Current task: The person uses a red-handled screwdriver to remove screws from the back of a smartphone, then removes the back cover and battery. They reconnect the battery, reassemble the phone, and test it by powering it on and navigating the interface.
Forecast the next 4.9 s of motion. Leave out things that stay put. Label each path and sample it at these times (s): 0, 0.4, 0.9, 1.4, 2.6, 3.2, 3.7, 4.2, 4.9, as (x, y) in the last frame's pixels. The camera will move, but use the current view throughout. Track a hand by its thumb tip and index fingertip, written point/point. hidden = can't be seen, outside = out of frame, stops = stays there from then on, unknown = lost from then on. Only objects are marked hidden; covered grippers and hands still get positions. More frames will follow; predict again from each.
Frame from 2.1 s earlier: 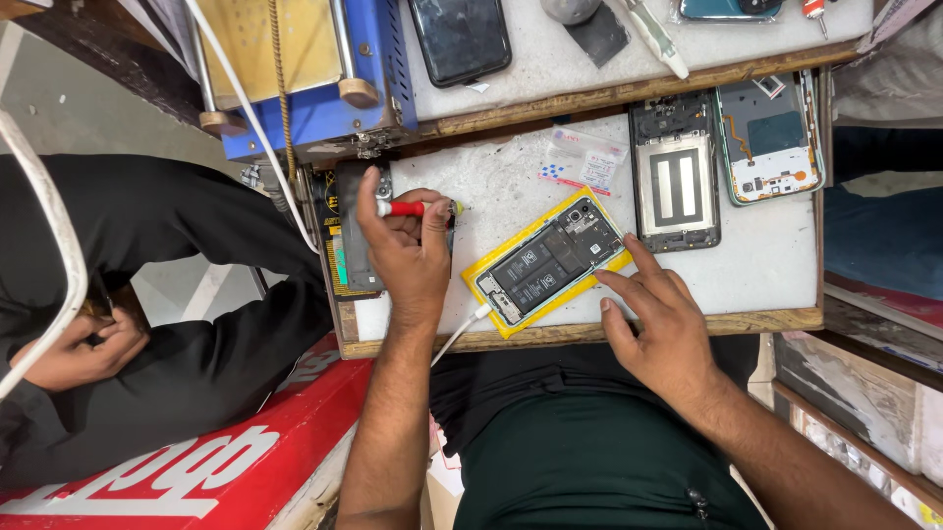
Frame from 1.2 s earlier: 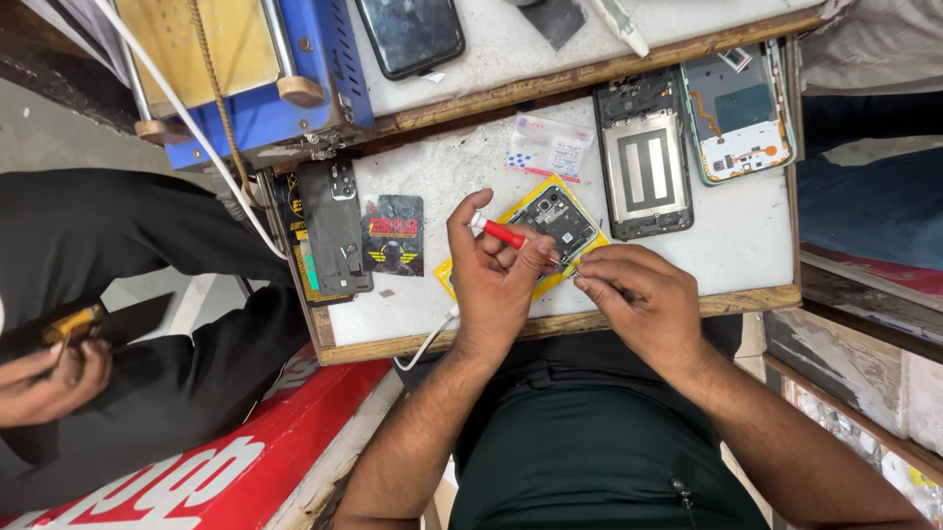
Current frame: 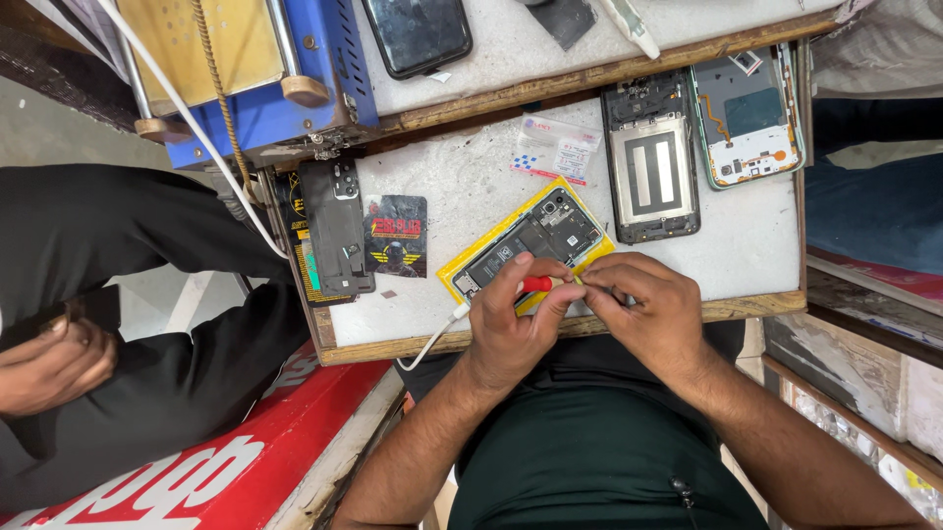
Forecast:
red-handled screwdriver: (539, 284) (529, 279) (539, 269) (526, 255) hidden hidden hidden (586, 260) (522, 295)
opened smartphone with mint frame and exposed battery: (529, 250) (529, 250) (529, 250) (529, 250) (520, 246) (513, 263) (500, 263) stops
left hand: (581, 290)/(529, 258) (569, 280)/(521, 259) (574, 270)/(534, 245) (561, 254)/(508, 222) (608, 256)/(600, 229) (602, 275)/(645, 249) (591, 268)/(637, 244) (597, 275)/(640, 250) (554, 301)/(506, 264)
right hand: (588, 288)/(591, 275) (581, 290)/(586, 257) (588, 279)/(586, 254) (587, 280)/(583, 256) (585, 297)/(584, 273) (619, 256)/(612, 230) (645, 232)/(652, 229) (626, 289)/(630, 286) (604, 273)/(589, 298)

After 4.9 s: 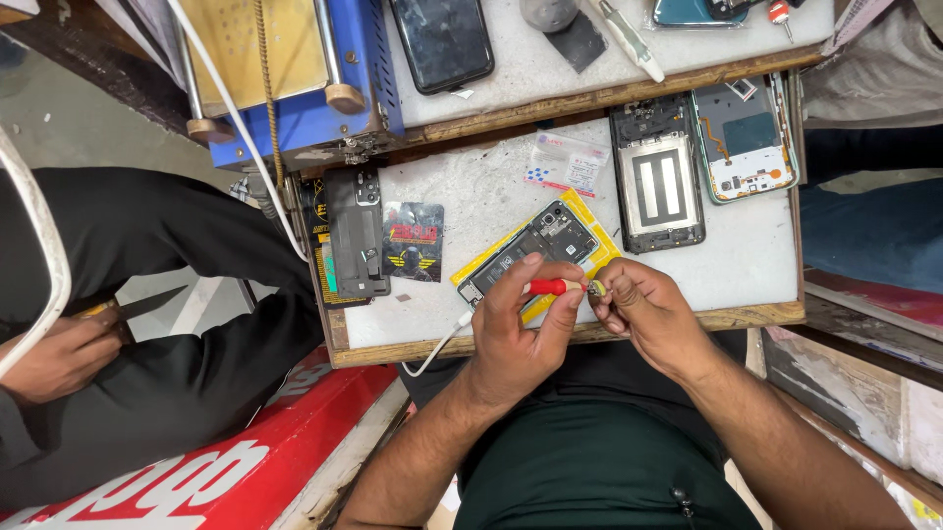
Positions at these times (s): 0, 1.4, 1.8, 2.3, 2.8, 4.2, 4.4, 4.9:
red-handled screwdriver: (548, 287) (551, 232) (555, 222) hidden hidden (400, 225) (391, 233) (385, 235)
opened smartphone with mint frame and exposed battery: (528, 258) (553, 248) (553, 250) (574, 257) hidden (522, 265) stops
left hand: (577, 296)/(536, 255) (571, 233)/(546, 203) (571, 225)/(553, 194) (576, 233)/(612, 190) (584, 221)/(613, 181) (418, 225)/(367, 195) (417, 236)/(367, 206) (411, 235)/(360, 207)
right hand: (621, 276)/(606, 302) (581, 300)/(580, 260) (583, 302)/(581, 263) (581, 303)/(587, 268) (571, 311)/(584, 265) (573, 310)/(575, 257) (570, 305)/(569, 255) (580, 297)/(575, 260)

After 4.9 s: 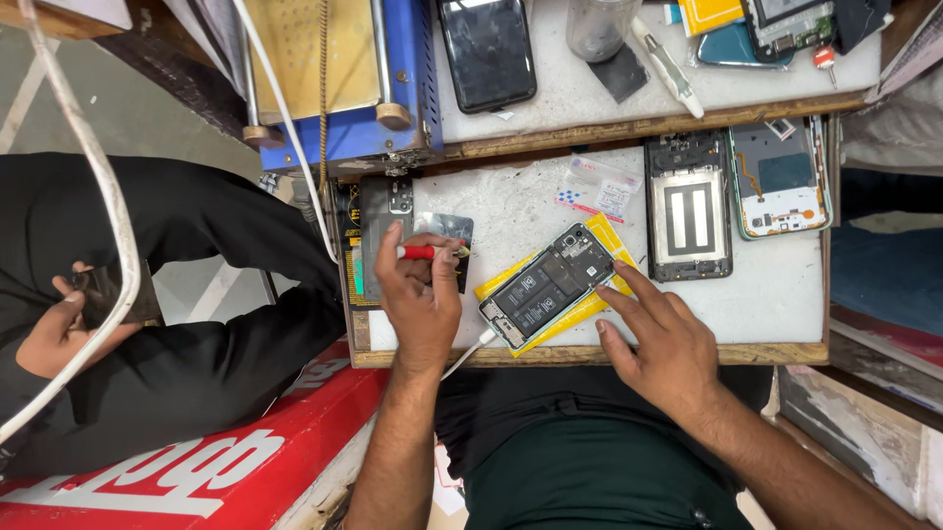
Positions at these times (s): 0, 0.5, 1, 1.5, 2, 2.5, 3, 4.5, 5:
red-handled screwdriver: (421, 252) (507, 268) (533, 260) (540, 269) (554, 293) (581, 318) (582, 327) (568, 287) (597, 306)
opened smartphone with mint frame and exposed battery: (548, 286) (561, 273) (575, 260) (581, 252) stops
left hand: (446, 253)/(401, 224) (535, 278)/(490, 236) (559, 272)/(521, 226) (569, 283)/(525, 233) (584, 307)/(543, 261) (605, 323)/(576, 305) (608, 328)/(606, 313) (584, 286)/(565, 268) (607, 319)/(624, 310)
right hand: (606, 325)/(604, 289) (612, 318)/(609, 295) (609, 319)/(603, 287) (606, 321)/(611, 288) (610, 316)/(617, 304) (608, 320)/(617, 312) (610, 320)/(618, 310) (613, 309)/(606, 283) (615, 315)/(609, 281)

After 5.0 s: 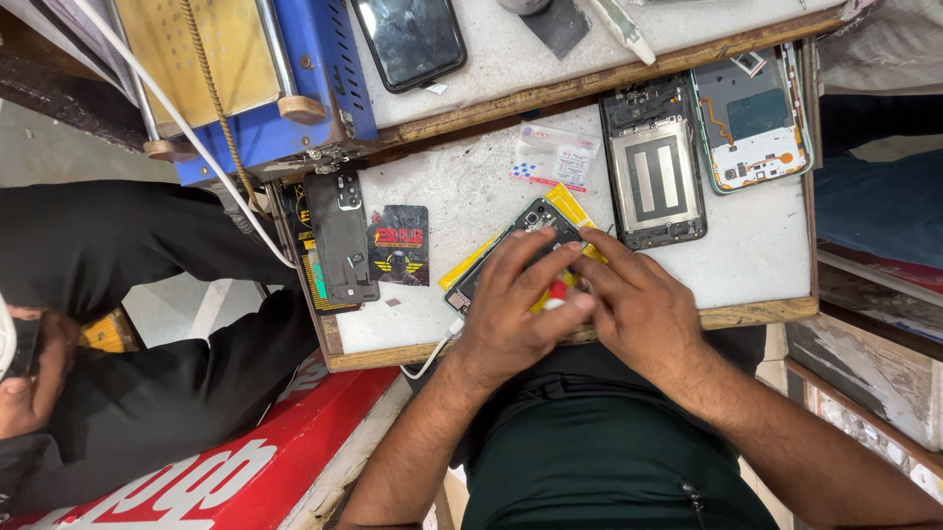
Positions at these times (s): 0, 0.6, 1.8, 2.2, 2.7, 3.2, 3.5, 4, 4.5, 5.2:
red-handled screwdriver: (557, 291) hidden (567, 288) (571, 288) (571, 286) (566, 288) (559, 279) (566, 282) (478, 274) (501, 276)
opened smartphone with mint frame and exposed battery: (519, 247) (512, 259) (489, 280) (496, 264) (491, 264) (497, 261) (488, 266) (496, 258) (513, 267) (507, 257)
left hand: (572, 302)/(581, 297) (566, 292)/(600, 277) (567, 324)/(594, 300) (567, 307)/(607, 294) (559, 311)/(606, 299) (557, 311)/(598, 301) (557, 308)/(584, 290) (559, 306)/(602, 292) (490, 290)/(474, 255) (524, 307)/(487, 253)
right hand: (588, 292)/(577, 258) (591, 298)/(579, 275) (593, 298)/(587, 267) (586, 296)/(585, 270) (589, 302)/(586, 275) (582, 299)/(580, 270) (586, 301)/(580, 275) (584, 297)/(583, 269) (579, 292)/(567, 266) (577, 289)/(557, 262)

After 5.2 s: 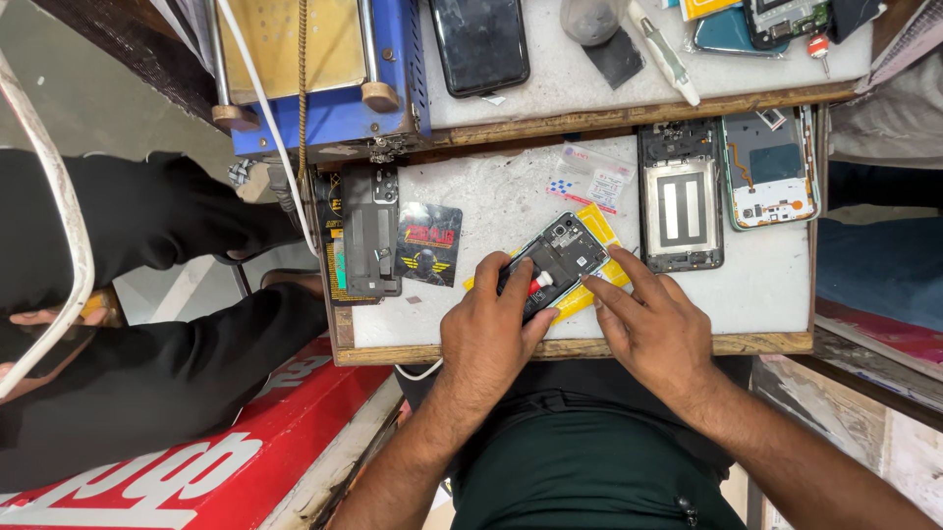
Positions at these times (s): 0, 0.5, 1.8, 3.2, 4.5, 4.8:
red-handled screwdriver: (533, 287) (534, 288) (498, 386) (506, 402) (566, 282) (575, 283)
opened smartphone with mint frame and exposed battery: (542, 269) (542, 266) (577, 364) (580, 379) (589, 355) (593, 360)
left hand: (552, 319)/(524, 264) (552, 318)/(524, 262) (556, 382)/(551, 365) (562, 393)/(563, 376) (614, 347)/(567, 265) (618, 350)/(571, 291)
right hand: (604, 307)/(589, 280) (605, 308)/(589, 280) (627, 358)/(588, 312) (627, 372)/(596, 315) (574, 364)/(589, 275) (577, 366)/(592, 283)

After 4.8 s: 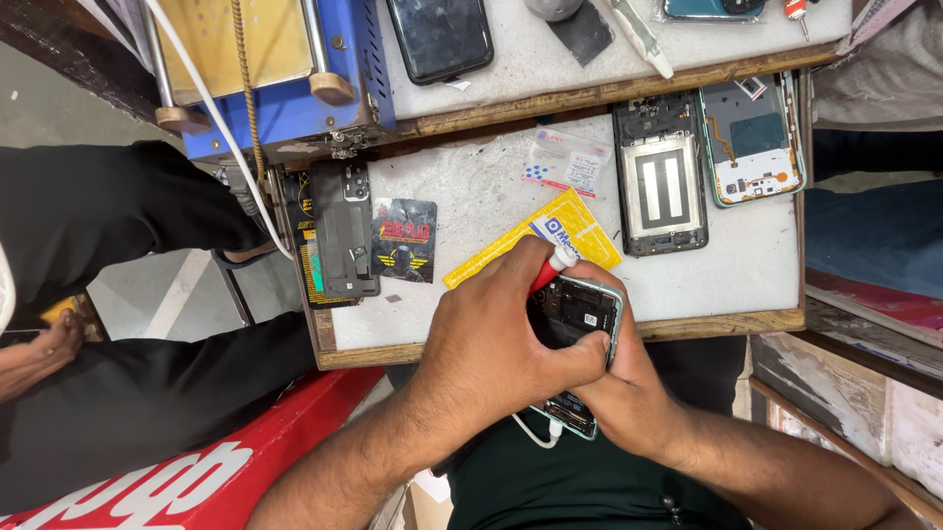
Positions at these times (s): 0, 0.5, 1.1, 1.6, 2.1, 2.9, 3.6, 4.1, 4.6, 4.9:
red-handled screwdriver: (547, 274) (473, 279) (452, 347) (451, 358) (497, 311) (526, 334) (516, 452) (525, 431) (518, 375) (490, 392)
opened smartphone with mint frame and exposed battery: (570, 353) (566, 333) (566, 362) (563, 368) (557, 380) (568, 368) (559, 364) (559, 359) (559, 342) (557, 338)
left hand: (594, 342)/(544, 282) (519, 279)/(507, 246) (504, 327)/(503, 306) (512, 338)/(505, 318) (551, 327)/(527, 277) (559, 337)/(540, 272) (561, 408)/(556, 385) (565, 386)/(562, 367) (561, 353)/(553, 334) (539, 366)/(538, 336)
right hand: (557, 359)/(569, 272) (582, 354)/(554, 237) (593, 387)/(542, 264) (587, 398)/(541, 276) (574, 406)/(542, 306) (581, 385)/(544, 297) (561, 385)/(535, 275) (565, 369)/(537, 266) (564, 348)/(537, 251) (571, 326)/(540, 242)

